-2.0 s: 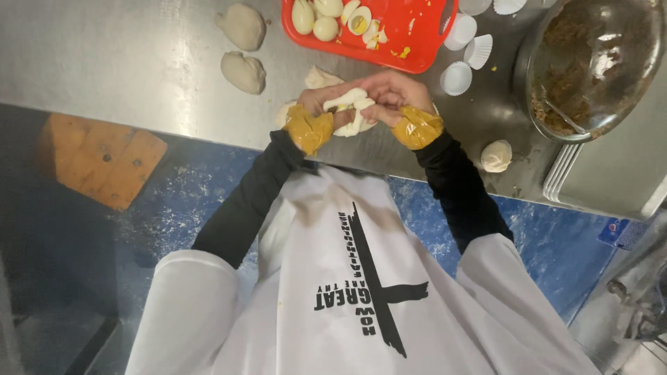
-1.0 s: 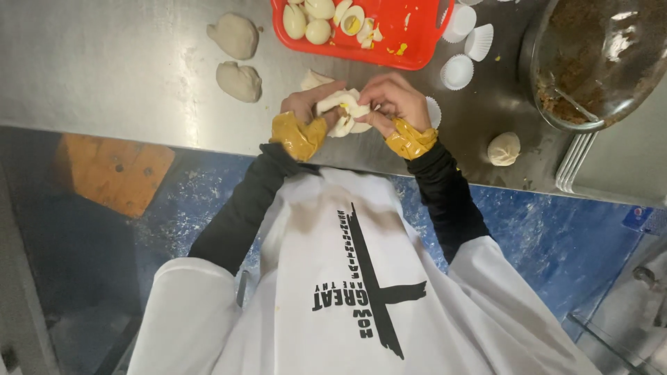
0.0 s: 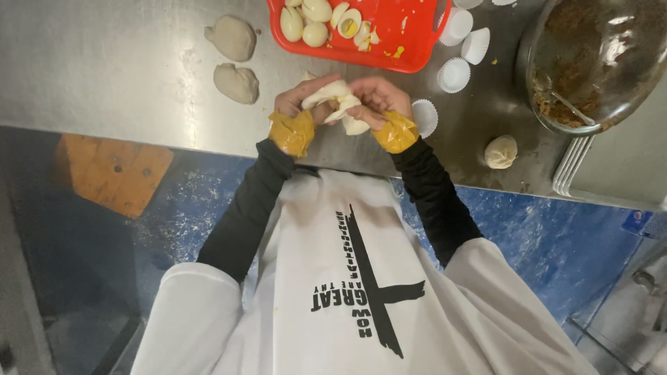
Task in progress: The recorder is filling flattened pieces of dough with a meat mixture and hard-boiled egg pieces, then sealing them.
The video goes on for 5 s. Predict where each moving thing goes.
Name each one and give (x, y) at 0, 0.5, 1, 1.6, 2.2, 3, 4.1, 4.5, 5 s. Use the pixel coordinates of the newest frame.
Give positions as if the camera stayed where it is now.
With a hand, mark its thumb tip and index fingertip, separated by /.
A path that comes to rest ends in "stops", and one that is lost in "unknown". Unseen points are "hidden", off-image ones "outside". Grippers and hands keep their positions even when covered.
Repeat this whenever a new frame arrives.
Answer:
filled dough bun: (332, 100) (328, 96) (330, 92) (339, 110) (389, 139) (410, 166) (399, 104) (390, 115) (490, 169)
white paper liner: (423, 118) (423, 118) (423, 118) (423, 118) (423, 118) (423, 118) (423, 118) (404, 115) (403, 142)
left hand: (334, 103)/(335, 80) (325, 99)/(323, 83) (288, 78)/(325, 70) (316, 66)/(351, 90) (374, 115)/(400, 115) (422, 135)/(435, 155) (335, 128)/(349, 122) (408, 105)/(407, 87) (408, 123)/(411, 112)
right hand: (351, 112)/(357, 81) (344, 114)/(342, 102) (340, 107)/(345, 98) (346, 123)/(353, 104) (409, 152)/(414, 146) (447, 173)/(449, 167) (399, 116)/(403, 97) (414, 131)/(419, 112) (531, 185)/(509, 166)

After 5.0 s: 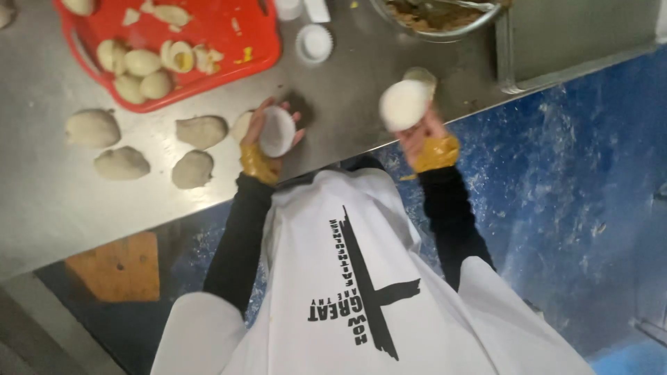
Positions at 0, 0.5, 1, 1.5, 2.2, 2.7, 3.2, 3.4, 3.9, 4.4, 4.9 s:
filled dough bun: (404, 104) (516, 56) (489, 69) stops
sealed bun in paper liner: (421, 79) (421, 79) (384, 108) (563, 43) (521, 64) stops
round piece of dough: (244, 127) (244, 127) (244, 127) (244, 127) (244, 127) (244, 127) (210, 146) (167, 153) (152, 157) (137, 169) (142, 156)
white paper liner: (275, 131) (298, 137) (313, 132) (319, 131) (321, 152) (242, 138) stops
left hand: (257, 115)/(269, 99) (284, 121)/(288, 104) (301, 113)/(302, 97) (309, 115)/(307, 95) (318, 146)/(313, 112) (191, 171)/(190, 163) (167, 169)/(171, 159) (137, 169)/(145, 140) (148, 157)/(151, 134) (88, 161)/(131, 130) (75, 175)/(137, 140)
right hand: (431, 105)/(408, 95) (508, 70)/(538, 52) (378, 118)/(383, 91) (549, 44)/(595, 22) (344, 149)/(343, 102) (283, 117)/(281, 85) (207, 154)/(203, 134) (176, 152)/(178, 141) (149, 143)/(149, 120) (129, 209)/(106, 142) (148, 245)/(114, 175)

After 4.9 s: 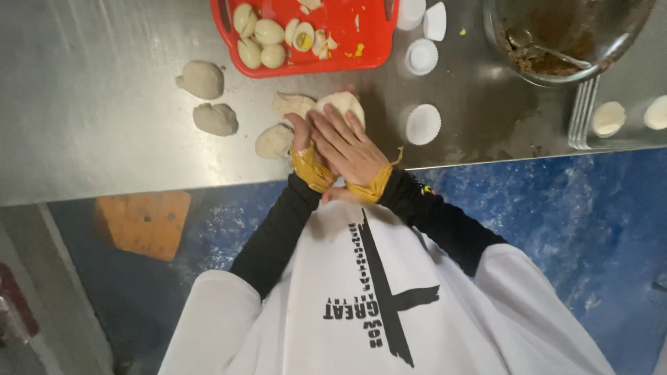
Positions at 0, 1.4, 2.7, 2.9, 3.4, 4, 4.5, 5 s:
round piece of dough: (341, 112) (484, 137) (450, 103) (453, 103) (450, 98) (483, 95) stops
metal spoon: (548, 51) (548, 51) (530, 66) (524, 54) (508, 54) (522, 43) (519, 54) (524, 67)
left hand: (283, 114)/(341, 96) (492, 147)/(489, 123) (455, 105)/(446, 89) (458, 102)/(451, 87) (461, 108)/(449, 85) (486, 101)/(485, 84) stops
right hand: (321, 199)/(314, 124) (498, 137)/(498, 114) (560, 74)/(561, 66) (552, 60)/(552, 54) (537, 59)/(537, 53) (556, 40)/(544, 34) (547, 62)/(539, 52) (551, 90)/(544, 70)

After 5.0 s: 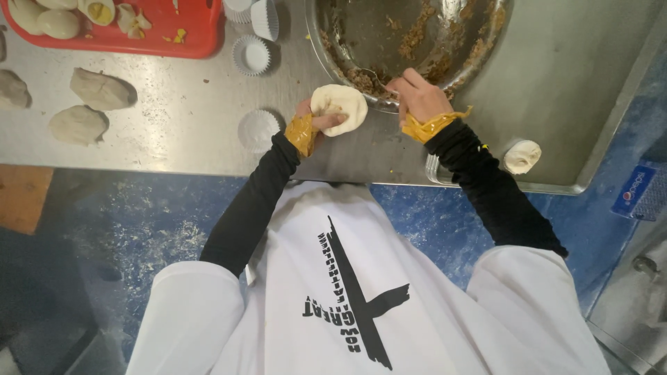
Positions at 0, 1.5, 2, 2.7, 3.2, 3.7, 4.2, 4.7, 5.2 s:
round piece of dough: (339, 109) (363, 69) (345, 102) (344, 106) (345, 104) (343, 103) (346, 102) (354, 76) (355, 67)
metal spoon: (384, 85) (392, 66) hidden hidden (391, 72) (385, 67) (378, 62) (392, 54) (385, 74)
left hand: (341, 118)/(345, 98) (345, 48)/(362, 51) (340, 100)/(350, 88) (337, 107)/(347, 94) (338, 105)/(348, 90) (336, 105)/(346, 90) (337, 99)/(348, 87) (334, 46)/(359, 49) (340, 57)/(354, 47)
right hand: (400, 112)/(391, 92) (423, 87)/(412, 76) (463, 62)/(460, 44) (477, 9)/outside (409, 77)/(404, 67) (394, 97)/(388, 82) (395, 72)/(390, 64) (417, 71)/(412, 64) (417, 92)/(409, 80)

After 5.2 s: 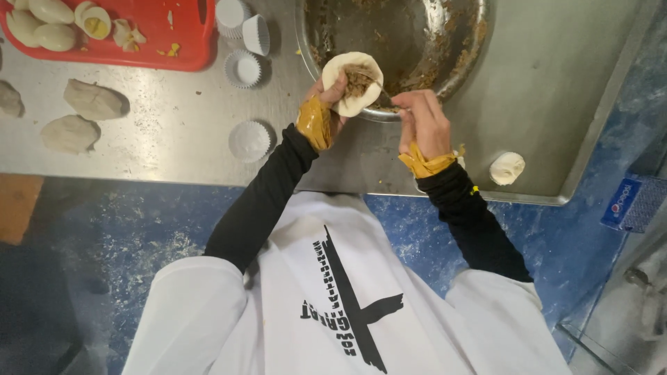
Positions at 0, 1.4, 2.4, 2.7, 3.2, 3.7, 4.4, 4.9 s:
round piece of dough: (352, 83) (318, 105) (320, 102) (323, 91) (354, 72) (338, 94) (205, 142) (75, 136)
metal spoon: (382, 91) (368, 99) (374, 88) (395, 64) (377, 82) (411, 57) (398, 51) (398, 51)
left hand: (338, 74)/(351, 65) (318, 110)/(321, 89) (318, 108)/(322, 88) (313, 74)/(327, 72) (342, 57)/(352, 40) (328, 90)/(338, 60) (197, 148)/(207, 114) (75, 140)/(74, 110)
right hand: (411, 108)/(403, 97) (389, 100)/(381, 95) (393, 95)/(386, 89) (413, 76)/(406, 71) (395, 116)/(389, 95) (433, 80)/(425, 70) (222, 131)/(215, 120) (130, 26)/(110, 13)

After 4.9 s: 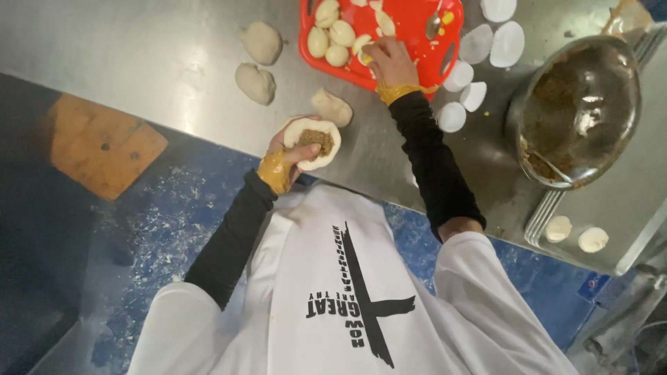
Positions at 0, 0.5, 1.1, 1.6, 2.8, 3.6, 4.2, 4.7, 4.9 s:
round piece of dough: (312, 143) (303, 127) (301, 131) (297, 129) (323, 116) (325, 110) (326, 110) (330, 116) (335, 117)
hard-boiled egg slice: (367, 54) (349, 70) (301, 128) (298, 126) (326, 119) (330, 116) (329, 113) hidden hidden
piece of egg white: hidden (360, 42) (360, 42) (372, 39) (322, 104) (355, 79) (323, 101) (326, 108) (329, 109)
left hand: (318, 148)/(317, 120) (296, 117)/(307, 103) (294, 122)/(306, 107) (295, 125)/(303, 105) (316, 114)/(332, 94) (322, 114)/(335, 90) (324, 111)/(334, 85) (339, 119)/(341, 91) (341, 119)/(345, 93)
right hand: (371, 65)/(366, 50) (351, 74)/(352, 63) (382, 48)/(379, 37) (376, 44)/(378, 32) (340, 111)/(337, 101) (361, 83)/(364, 74) (353, 119)/(354, 100) (354, 118)/(357, 106) (362, 115)/(364, 100)

